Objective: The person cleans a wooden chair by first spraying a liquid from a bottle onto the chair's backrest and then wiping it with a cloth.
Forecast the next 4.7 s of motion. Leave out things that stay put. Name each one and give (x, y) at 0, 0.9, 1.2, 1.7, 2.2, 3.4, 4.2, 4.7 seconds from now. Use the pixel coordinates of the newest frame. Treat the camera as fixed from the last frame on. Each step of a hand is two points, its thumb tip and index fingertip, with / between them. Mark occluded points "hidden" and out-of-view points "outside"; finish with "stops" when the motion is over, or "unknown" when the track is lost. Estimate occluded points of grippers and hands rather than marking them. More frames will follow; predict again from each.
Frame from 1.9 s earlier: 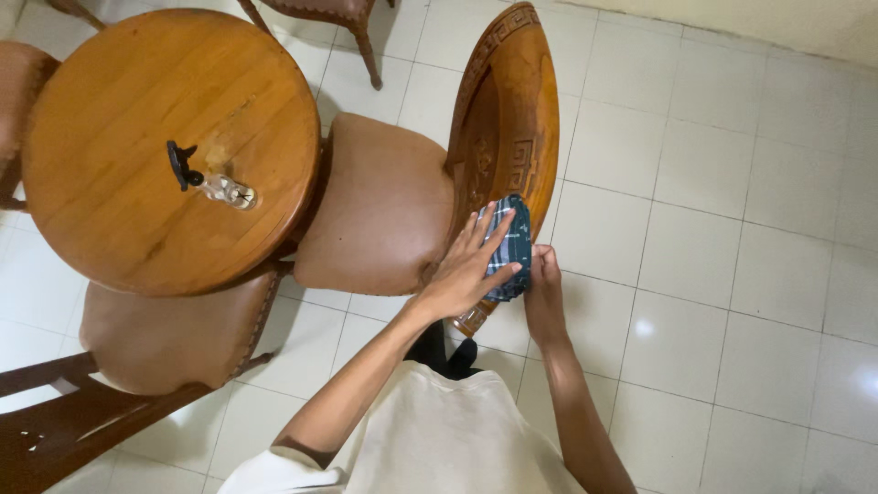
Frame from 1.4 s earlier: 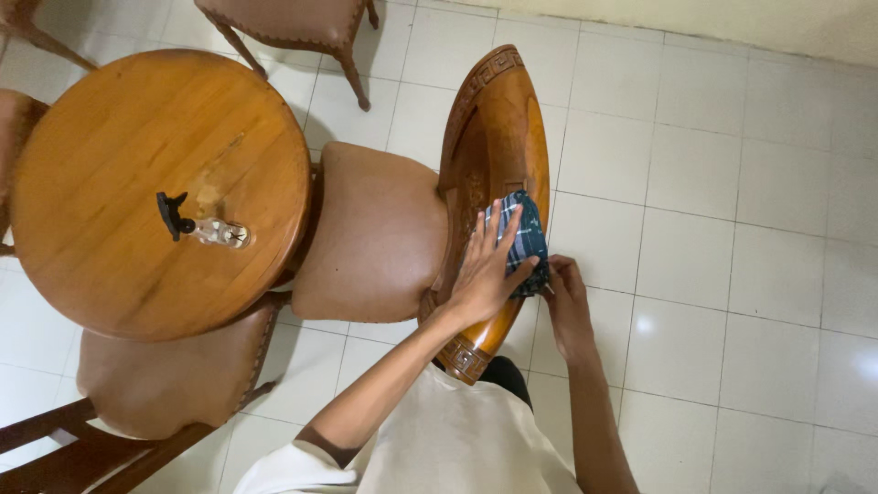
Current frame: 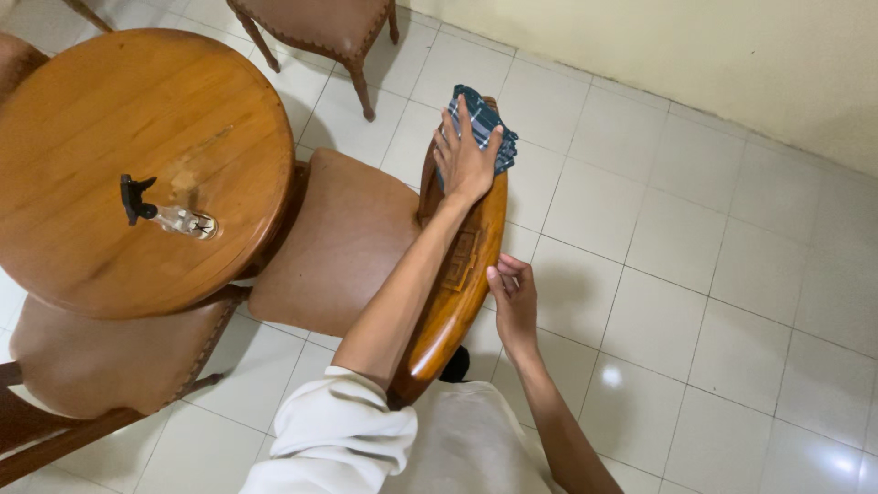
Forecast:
dark teal plaid cloth: (479, 132) (480, 231) (486, 210) (494, 126) (489, 169) (423, 367) (409, 385) (439, 326)
left hand: (501, 132)/(459, 96) (489, 250)/(498, 211) (500, 224)/(505, 184) (505, 124)/(502, 96) (512, 186)/(513, 167) (440, 395)/(427, 329) (430, 411)/(415, 339) (452, 352)/(439, 278)
right hand: (492, 270)/(501, 259) (494, 272)/(503, 252) (494, 275)/(507, 255) (495, 275)/(507, 255) (495, 276)/(506, 256) (499, 301)/(507, 277) (488, 326)/(484, 315) (483, 329)/(481, 320)

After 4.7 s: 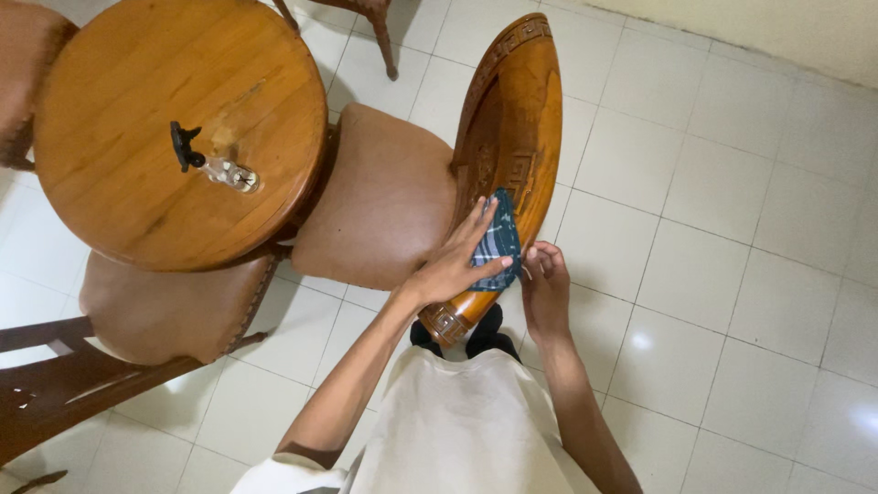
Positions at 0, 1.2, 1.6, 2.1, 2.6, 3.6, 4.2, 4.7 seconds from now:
dark teal plaid cloth: (494, 243) (523, 206) (528, 132) (512, 209) (524, 195) (526, 185) (461, 299) (493, 262)
left hand: (508, 267)/(491, 198) (542, 218)/(522, 162) (536, 130)/(515, 94) (522, 215)/(519, 175) (533, 198)/(525, 157) (542, 198)/(516, 144) (477, 328)/(473, 261) (511, 273)/(486, 215)
right hand: (534, 251)/(531, 245) (551, 238)/(550, 221) (543, 231)/(550, 204) (543, 238)/(551, 205) stops

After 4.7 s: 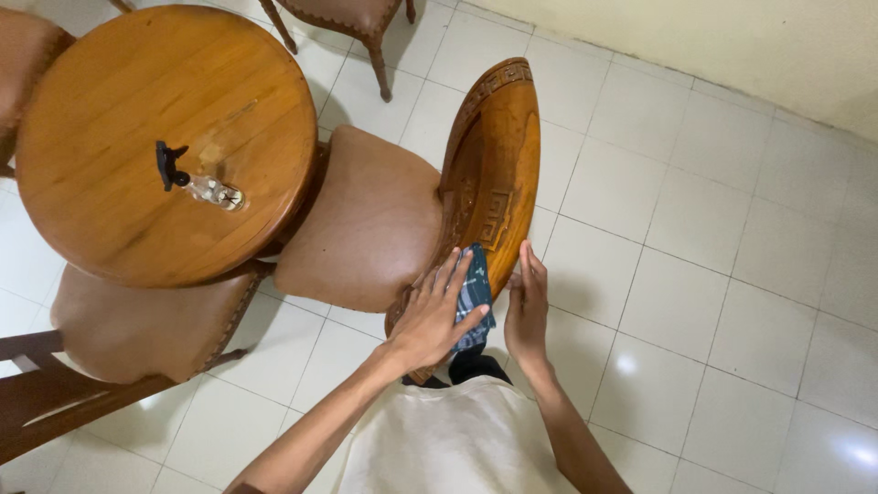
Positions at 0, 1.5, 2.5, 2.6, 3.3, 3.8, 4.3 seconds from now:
dark teal plaid cloth: (468, 298) (511, 88) (515, 142) (516, 128) (521, 101) (518, 180) (494, 259)
left hand: (484, 310)/(463, 251) (537, 92)/(493, 44) (532, 154)/(539, 127) (532, 134)/(537, 105) (538, 114)/(542, 97) (534, 202)/(539, 188) (501, 280)/(517, 241)
right hand: (515, 277)/(526, 244) (519, 214)/(533, 196) (524, 217)/(537, 194) (523, 220)/(536, 195) (526, 219)/(538, 194) (535, 232)/(537, 221) (531, 250)/(535, 221)

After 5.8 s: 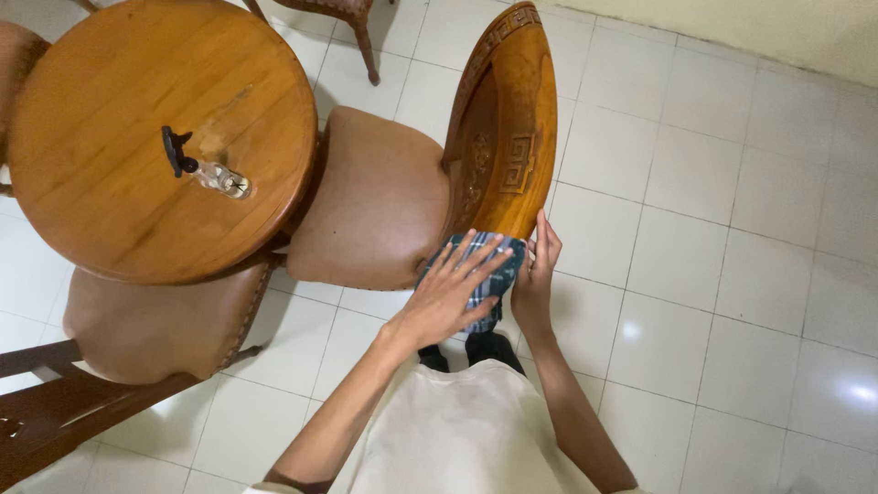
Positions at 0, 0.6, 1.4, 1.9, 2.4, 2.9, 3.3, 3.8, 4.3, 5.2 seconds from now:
dark teal plaid cloth: (479, 277) (467, 297) (489, 251) (454, 297) (502, 239) (523, 189) (530, 149) (528, 80) (512, 33) (535, 87)
left hand: (496, 302)/(509, 250) (477, 319)/(487, 276) (513, 271)/(496, 203) (487, 319)/(484, 269) (530, 249)/(504, 188) (549, 191)/(513, 138) (554, 148)/(512, 103) (550, 79)/(510, 36) (534, 13)/outside (555, 101)/(563, 81)
right hand: (526, 242)/(543, 209) (522, 243)/(540, 213) (526, 241)/(542, 210) (522, 243)/(538, 216) (545, 248)/(540, 220) (553, 222)/(553, 197) (555, 190)/(555, 169) (540, 157)/(558, 122) (529, 157)/(553, 117) (534, 162)/(555, 131)

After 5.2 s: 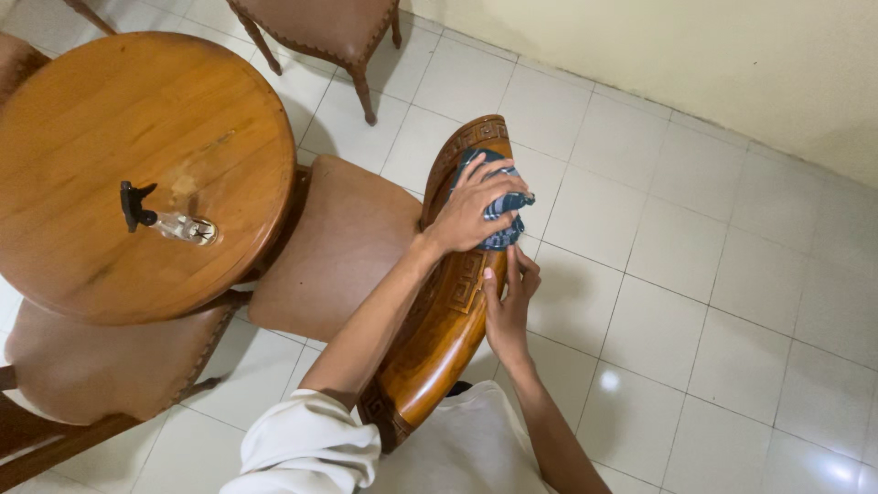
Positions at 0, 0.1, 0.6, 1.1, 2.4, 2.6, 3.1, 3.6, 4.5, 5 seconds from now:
dark teal plaid cloth: (494, 202) (490, 186) (485, 177) (478, 263) (392, 412) (419, 385) (373, 346) (370, 411) (433, 347) (449, 324)
left hand: (512, 219)/(523, 199) (514, 198)/(523, 174) (509, 186)/(518, 166) (491, 272)/(506, 241) (433, 430)/(426, 374) (455, 401)/(439, 336) (325, 332)/(379, 314) (347, 412)/(302, 337) (454, 369)/(421, 311) (468, 348)/(445, 287)
right hand: (488, 274)/(513, 244) (488, 274)/(513, 242) (490, 268)/(512, 237) (515, 274)/(513, 247) (489, 330)/(505, 301) (488, 332)/(502, 301) (464, 362)/(473, 325) (400, 407)/(412, 370) (480, 348)/(468, 324) (476, 347)/(471, 324)

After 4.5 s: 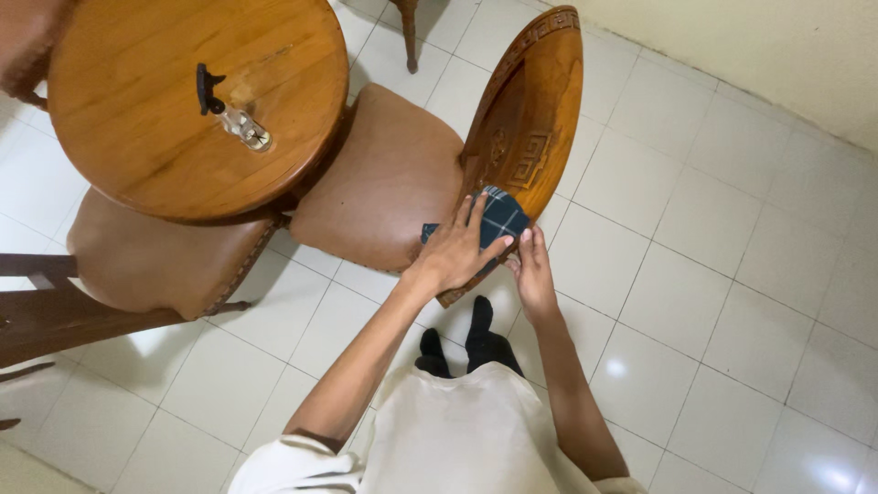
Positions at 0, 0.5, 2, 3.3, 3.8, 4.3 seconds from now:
dark teal plaid cloth: (487, 224) (504, 204) (484, 234) (535, 125) (541, 41) (552, 40)
left hand: (508, 240)/(477, 193) (523, 223)/(502, 171) (492, 274)/(505, 220) (560, 132)/(527, 93) (570, 40)/(536, 1) (575, 67)/(583, 32)
right hand: (531, 228)/(517, 215) (526, 232)/(519, 219) (530, 234)/(523, 222) (578, 122)/(580, 102) stops

